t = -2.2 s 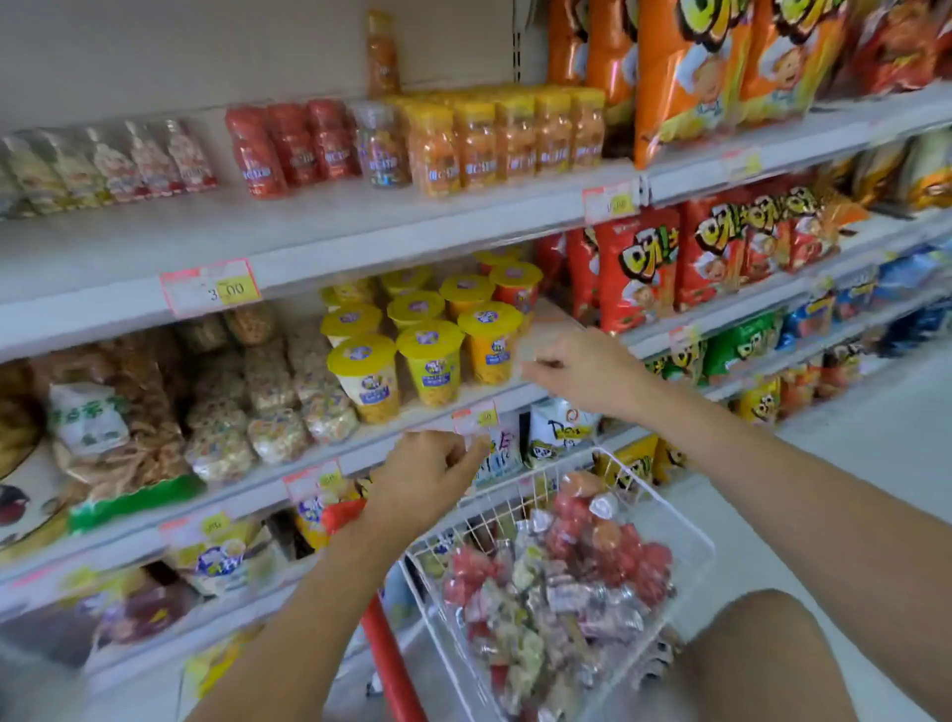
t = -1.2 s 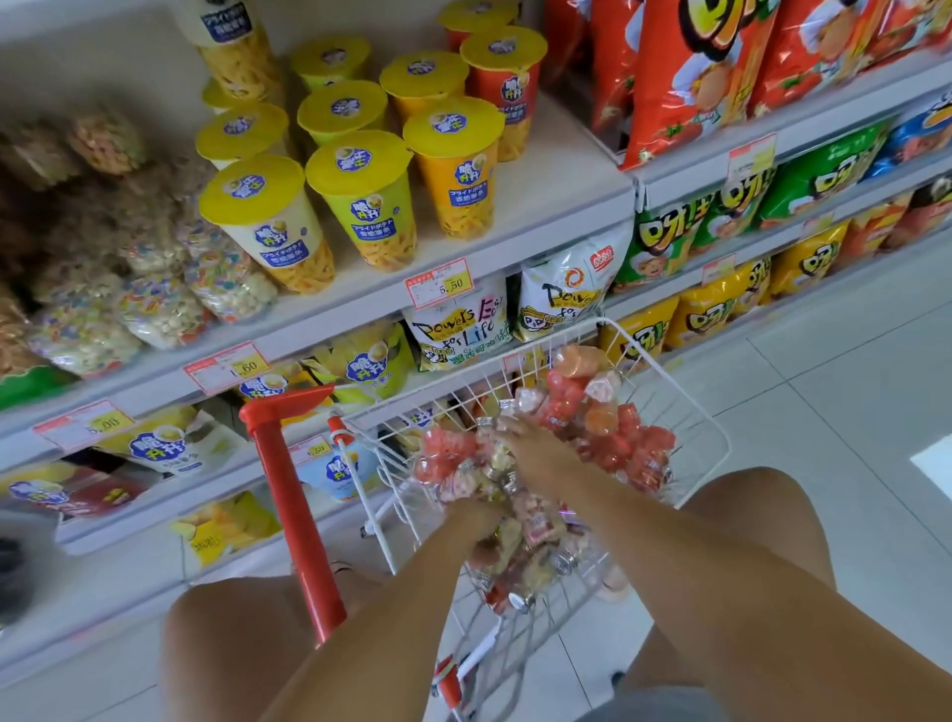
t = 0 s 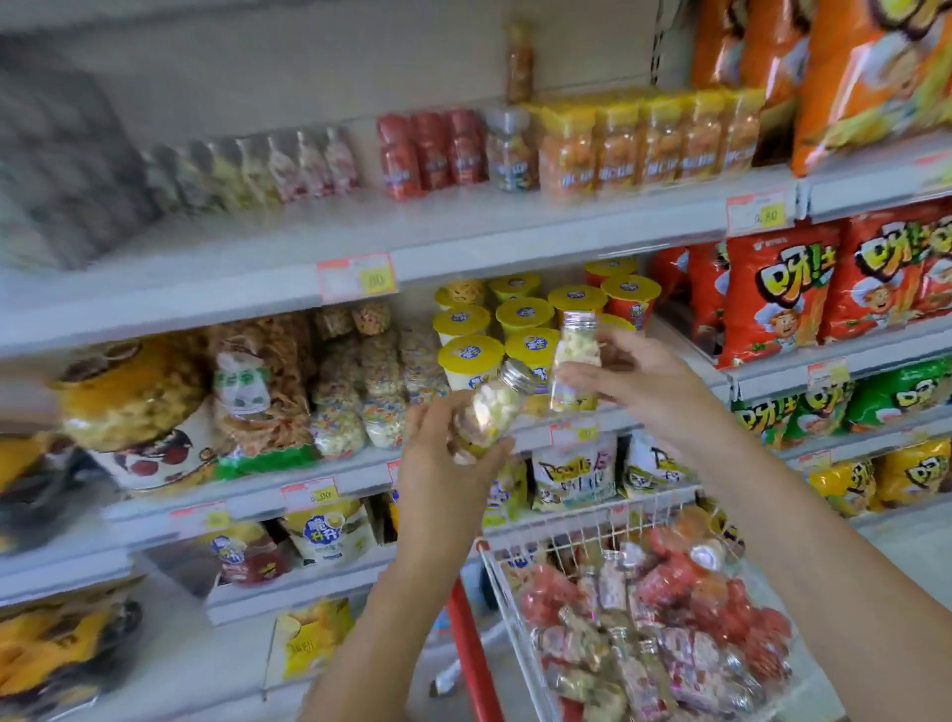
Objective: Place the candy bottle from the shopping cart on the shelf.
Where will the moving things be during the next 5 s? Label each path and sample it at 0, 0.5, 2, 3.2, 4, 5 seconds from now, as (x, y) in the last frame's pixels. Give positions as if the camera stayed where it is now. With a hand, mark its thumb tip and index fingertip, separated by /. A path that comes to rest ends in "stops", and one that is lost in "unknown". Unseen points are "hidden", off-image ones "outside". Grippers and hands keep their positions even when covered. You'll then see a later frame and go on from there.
yellow candy bottle with silver cap: (492, 408) (169, 208) (229, 186) (223, 177) stops
yellow candy bottle with silver cap: (576, 362) (322, 162) (255, 178) stops
yellow candy bottle with silver cap: hidden hidden hidden hidden (585, 625) (546, 438)
left hand: (509, 438)/(481, 400) (144, 184)/(172, 240) (231, 200)/(207, 211) (534, 572)/(536, 563) (594, 719)/(582, 718) (454, 449)/(469, 439)
right hand: (560, 371)/(568, 349) (304, 171)/(309, 152) (254, 211)/(281, 194) (583, 539)/(595, 550) (586, 624)/(604, 637) (555, 478)/(540, 440)

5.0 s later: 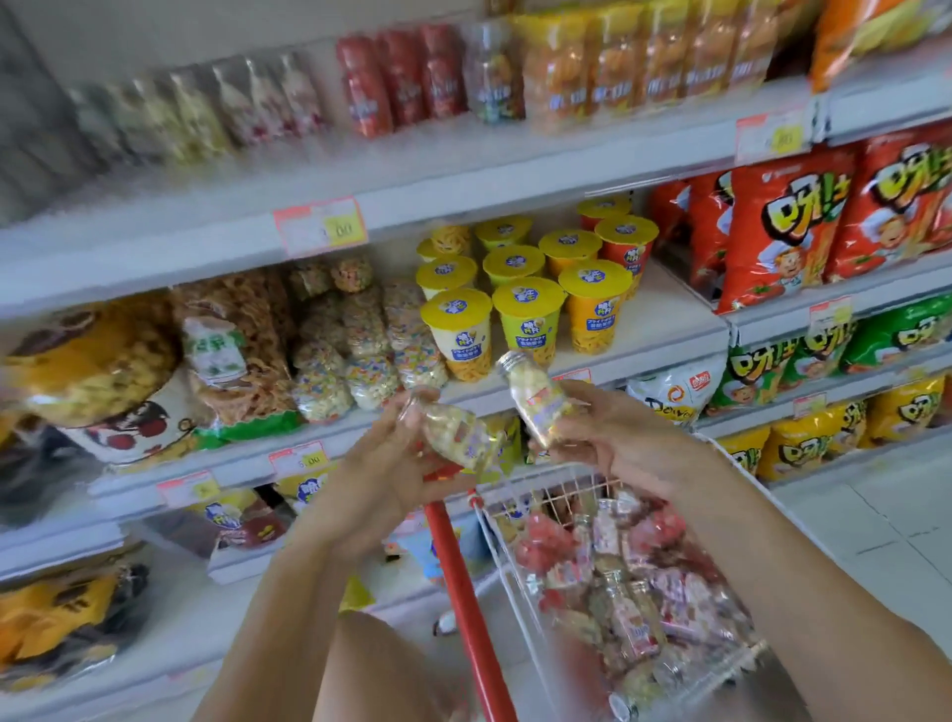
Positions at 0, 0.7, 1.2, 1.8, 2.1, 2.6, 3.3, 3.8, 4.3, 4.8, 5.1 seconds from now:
yellow candy bottle with silver cap: (454, 433) (110, 98) (157, 140) (151, 133) (157, 133) stops
yellow candy bottle with silver cap: (537, 397) (295, 80) (234, 128) (219, 124) (202, 122) stops
red candy jar: hidden hidden hidden hidden hidden hidden hidden hidden (561, 540) (571, 533) (588, 447)
red candy jar: hidden hidden hidden hidden hidden hidden hidden (660, 525) (660, 525) (657, 515) (644, 455)
left hand: (437, 414)/(455, 401) (122, 103)/(124, 89) (176, 150)/(149, 130) (157, 148)/(155, 155) (161, 151)/(160, 161) (168, 156)/(162, 173) (383, 336)/(357, 391) (544, 553)/(538, 542) (555, 519)/(539, 530) (577, 520)/(573, 536) (595, 470)/(602, 473)
right hand: (546, 440)/(531, 399) (235, 99)/(254, 88) (203, 150)/(233, 121) (212, 159)/(233, 144) (210, 159)/(214, 143) (204, 156)/(210, 130) (391, 317)/(419, 316) (644, 566)/(658, 552) (666, 542)/(680, 552) (642, 516)/(651, 529) (627, 450)/(635, 452)

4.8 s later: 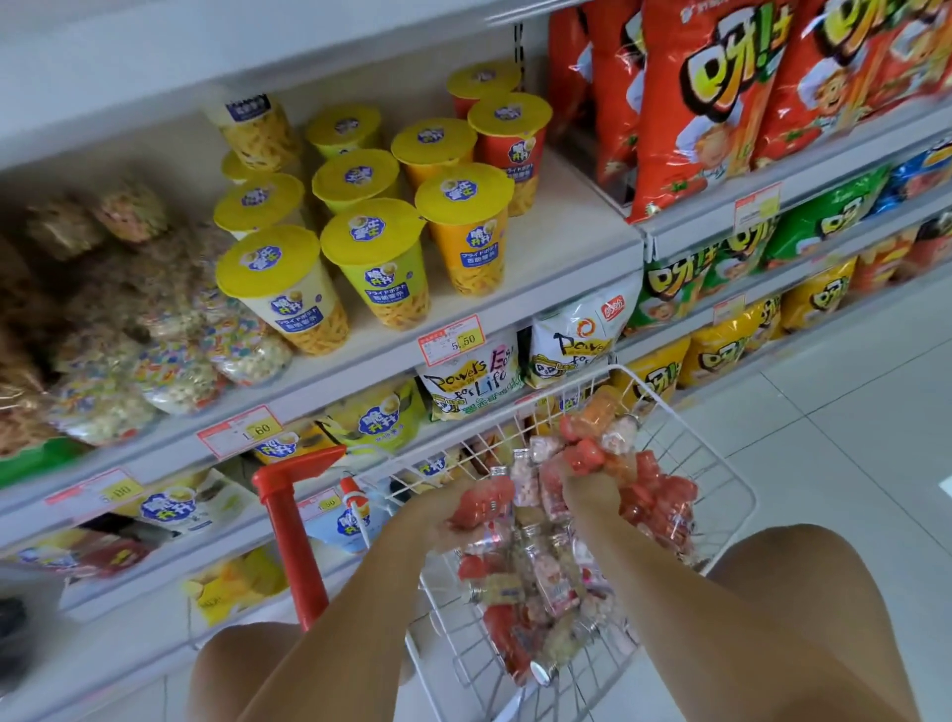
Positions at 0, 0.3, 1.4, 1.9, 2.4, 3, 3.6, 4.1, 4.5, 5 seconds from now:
red candy jar: (482, 502) (467, 439) outside outside outside outside outside outside stops
red candy jar: (574, 464) (550, 414) outside outside outside outside outside outside outside outside
left hand: (487, 487)/(485, 503) (476, 472)/(486, 470) outside outside outside outside outside outside (276, 266)/(226, 359) (507, 558)/(495, 554)
right hand: (559, 467)/(568, 483) (529, 414)/(540, 412) outside outside outside outside outside outside (239, 148)/(339, 153) (572, 530)/(574, 508)

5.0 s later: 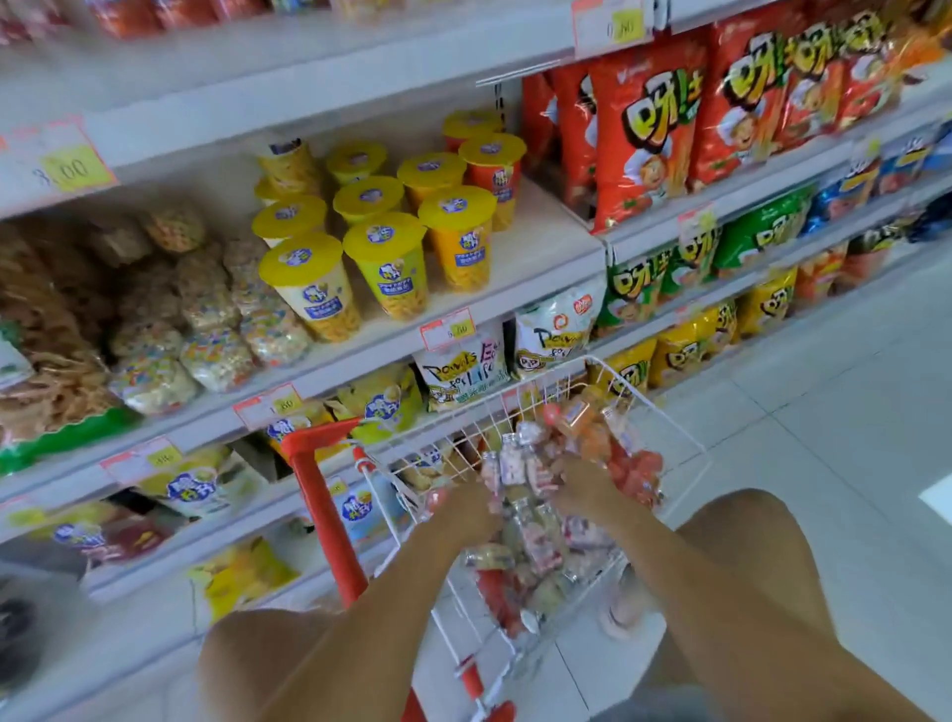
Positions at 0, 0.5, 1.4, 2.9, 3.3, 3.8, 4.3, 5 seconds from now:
pink candy bottle with silver cap: hidden hidden (71, 272) outside outside outside stops
pink candy bottle with silver cap: hidden (592, 485) (234, 201) outside outside outside outside outside
left hand: (498, 515)/(488, 515) (546, 530)/(506, 531) (72, 290)/(98, 257) outside outside outside outside outside
right hand: (554, 492)/(555, 476) (593, 530)/(589, 528) (198, 251)/(263, 203) outside (5, 14)/outside (13, 5)/outside outside/(15, 2) outside

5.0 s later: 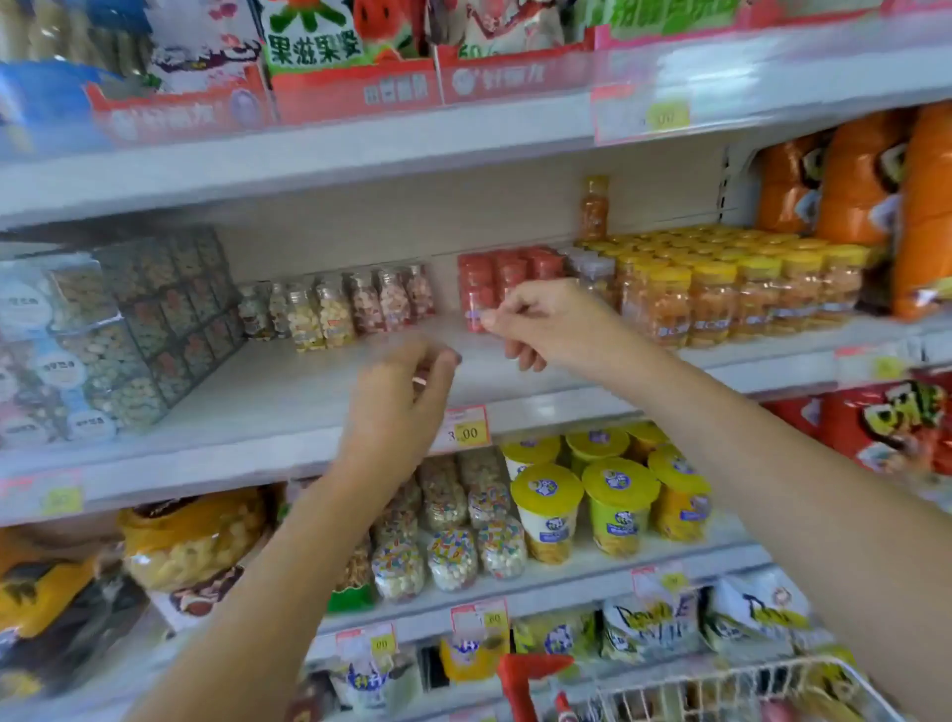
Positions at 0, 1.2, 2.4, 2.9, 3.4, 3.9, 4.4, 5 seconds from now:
pink candy bottle with silver cap: hidden hidden (617, 585) (391, 314) (399, 325) (398, 324) (394, 321) (391, 319)
pink candy bottle with silver cap: hidden hidden (688, 553) (497, 309) (435, 326) (445, 322) (441, 308) (425, 300)
left hand: (448, 346)/(453, 365) outside (643, 600)/(622, 594) (420, 327)/(385, 342) (413, 360)/(390, 349) (412, 290)/(396, 306) (382, 296)/(401, 271) (393, 293)/(374, 288)
right hand: (481, 316)/(490, 335) outside (685, 601)/(686, 558) (461, 339)/(484, 317) (429, 341)/(435, 311) (429, 306)/(427, 281) (450, 259)/(446, 267) (432, 261)/(414, 248)

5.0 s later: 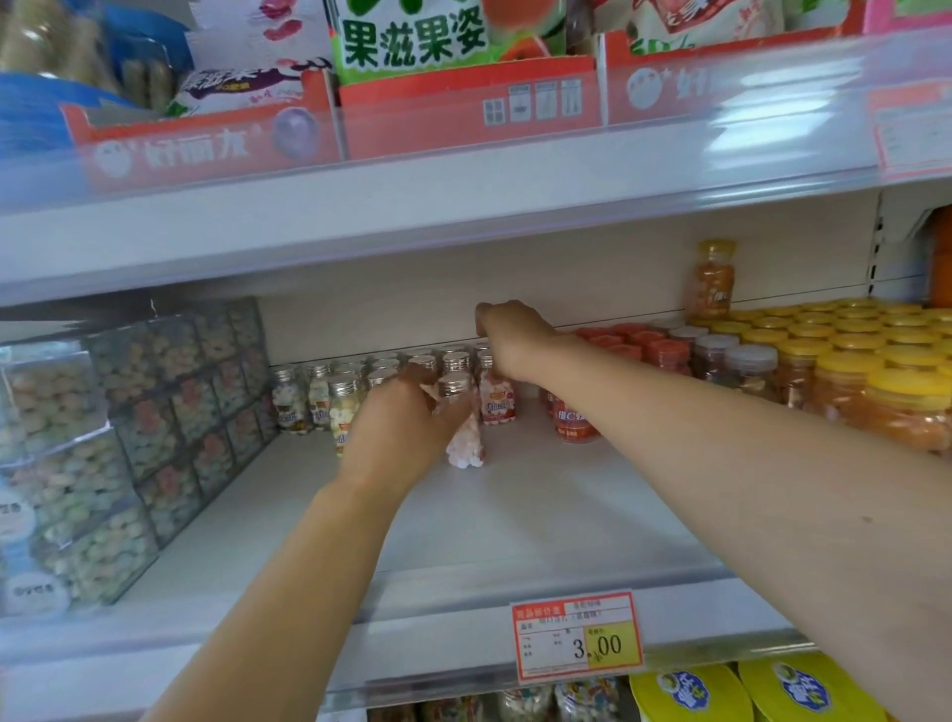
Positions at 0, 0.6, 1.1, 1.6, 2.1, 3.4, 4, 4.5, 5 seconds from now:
pink candy bottle with silver cap: (463, 424) (453, 420) (431, 405) stops
pink candy bottle with silver cap: hidden hidden hidden hidden hidden hidden outside outside (459, 462)
pink candy bottle with silver cap: hidden hidden hidden hidden hidden outside outside outside (553, 423)
left hand: (468, 390)/(441, 380) (412, 465)/(422, 461) (392, 468)/(398, 474) (391, 463)/(373, 489) outside outside outside outside/(604, 692) (485, 470)/(447, 439)
right hand: (512, 345)/(488, 327) (467, 427)/(456, 393) (427, 444)/(450, 425) (430, 439)/(456, 421) (726, 694)/(791, 714) outside outside outside (539, 442)/(557, 414)

